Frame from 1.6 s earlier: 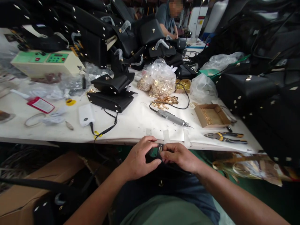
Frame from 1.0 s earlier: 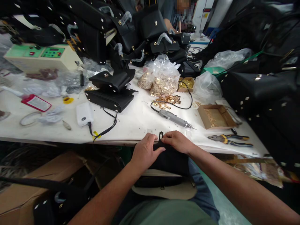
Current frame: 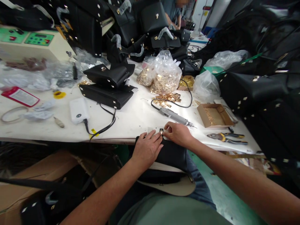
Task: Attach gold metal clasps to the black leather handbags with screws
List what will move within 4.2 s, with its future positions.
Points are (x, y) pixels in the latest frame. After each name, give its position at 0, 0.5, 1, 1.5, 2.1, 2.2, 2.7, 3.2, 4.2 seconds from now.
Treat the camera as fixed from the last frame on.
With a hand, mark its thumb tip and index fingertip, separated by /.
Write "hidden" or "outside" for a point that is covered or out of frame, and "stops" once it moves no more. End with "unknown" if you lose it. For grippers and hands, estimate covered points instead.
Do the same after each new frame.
black leather handbag with beige lining: (165, 164) (167, 161) (166, 161) (166, 159) (166, 157) (166, 157) (165, 153) (167, 157) (167, 164)
left hand: (161, 145)/(164, 138) (162, 144)/(164, 138) (163, 144)/(163, 138) (162, 143)/(163, 137) (159, 142)/(162, 137) (159, 142)/(162, 137) (159, 142)/(162, 136) (160, 143)/(163, 137) (162, 145)/(160, 134)
right hand: (164, 132)/(165, 132) (164, 133)/(161, 131) (164, 128)/(163, 129) (163, 128)/(163, 130) (182, 117)/(179, 117) (187, 113)/(184, 114) (197, 99)/(195, 98) (195, 104)/(193, 101) (164, 132)/(162, 134)

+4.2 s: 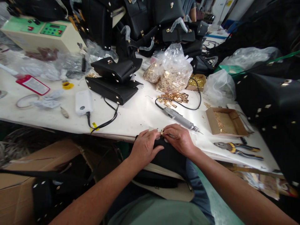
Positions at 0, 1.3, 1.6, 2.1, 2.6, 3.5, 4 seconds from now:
black leather handbag with beige lining: (164, 169) (163, 167) (163, 167) (164, 167) (163, 167) (164, 167) (166, 159)
right hand: (165, 135)/(163, 136) (164, 130)/(160, 127) (164, 130)/(161, 129) (165, 129)/(162, 127) (165, 130)/(163, 131) (165, 129)/(163, 131) (174, 123)/(171, 123)

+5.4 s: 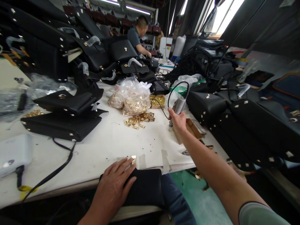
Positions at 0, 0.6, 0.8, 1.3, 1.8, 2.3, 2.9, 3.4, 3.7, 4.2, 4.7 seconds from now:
black leather handbag with beige lining: (141, 194) (142, 197) (141, 199) (139, 211) stops
grey corded electric screwdriver: (177, 111) (177, 111) (175, 112) (151, 134) (145, 139) (145, 138) (143, 139) (144, 139) (145, 140) (145, 140) (150, 135)
right hand: (169, 108)/(171, 115) (168, 108)/(170, 115) (166, 109)/(168, 116) (143, 129)/(146, 135) (135, 135)/(139, 143) (134, 136)/(138, 143) (131, 139)/(135, 148) (132, 138)/(136, 148) (134, 138)/(138, 147) (134, 138)/(138, 148) (138, 134)/(141, 143)

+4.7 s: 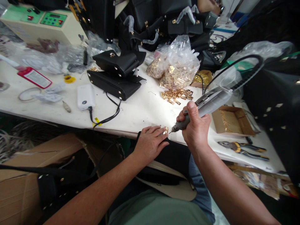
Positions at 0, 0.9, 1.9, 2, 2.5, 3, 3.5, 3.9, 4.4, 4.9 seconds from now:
black leather handbag with beige lining: (166, 166) (166, 166) (166, 166) (166, 166) (166, 168) (169, 158) stops
grey corded electric screwdriver: (202, 108) (187, 106) (178, 106) (180, 105) (205, 96) (245, 85) (228, 88) (237, 88) (241, 87) (239, 93)
right hand: (188, 102)/(185, 114) (169, 106)/(171, 115) (162, 109)/(166, 116) (163, 109)/(167, 115) (186, 97)/(184, 109) (228, 81)/(223, 93) (215, 86)/(211, 97) (222, 84)/(218, 94) (228, 81)/(223, 92) (225, 89)/(223, 100)

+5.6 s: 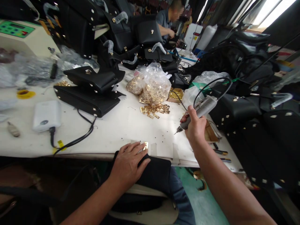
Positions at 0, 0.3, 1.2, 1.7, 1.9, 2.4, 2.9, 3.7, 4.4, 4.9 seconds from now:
black leather handbag with beige lining: (150, 184) (146, 191) stops
grey corded electric screwdriver: (199, 112) (170, 126) (166, 129) (168, 129) (166, 130) (166, 131) (170, 126) (163, 127) (155, 131) (150, 131)
right hand: (189, 106)/(189, 114) (164, 119)/(164, 127) (159, 123)/(160, 131) (159, 124)/(160, 132) (158, 125)/(159, 133) (158, 126)/(158, 134) (160, 122)/(159, 133) (151, 126)/(152, 136) (140, 135)/(144, 143) (136, 138)/(143, 143)

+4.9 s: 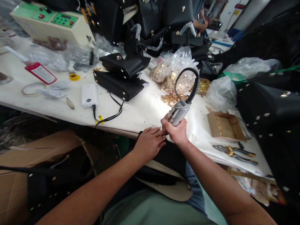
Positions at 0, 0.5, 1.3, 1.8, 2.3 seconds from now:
grey corded electric screwdriver: (177, 115) (179, 116) (181, 119) (187, 122) (187, 122)
left hand: (165, 144)/(167, 139) (165, 144)/(167, 139) (165, 142)/(162, 137) (164, 142)/(162, 138) (163, 137)/(164, 135)
right hand: (161, 120)/(166, 126) (164, 120)/(168, 126) (179, 121)/(180, 115) (168, 136)/(166, 129) (169, 136)/(169, 136)

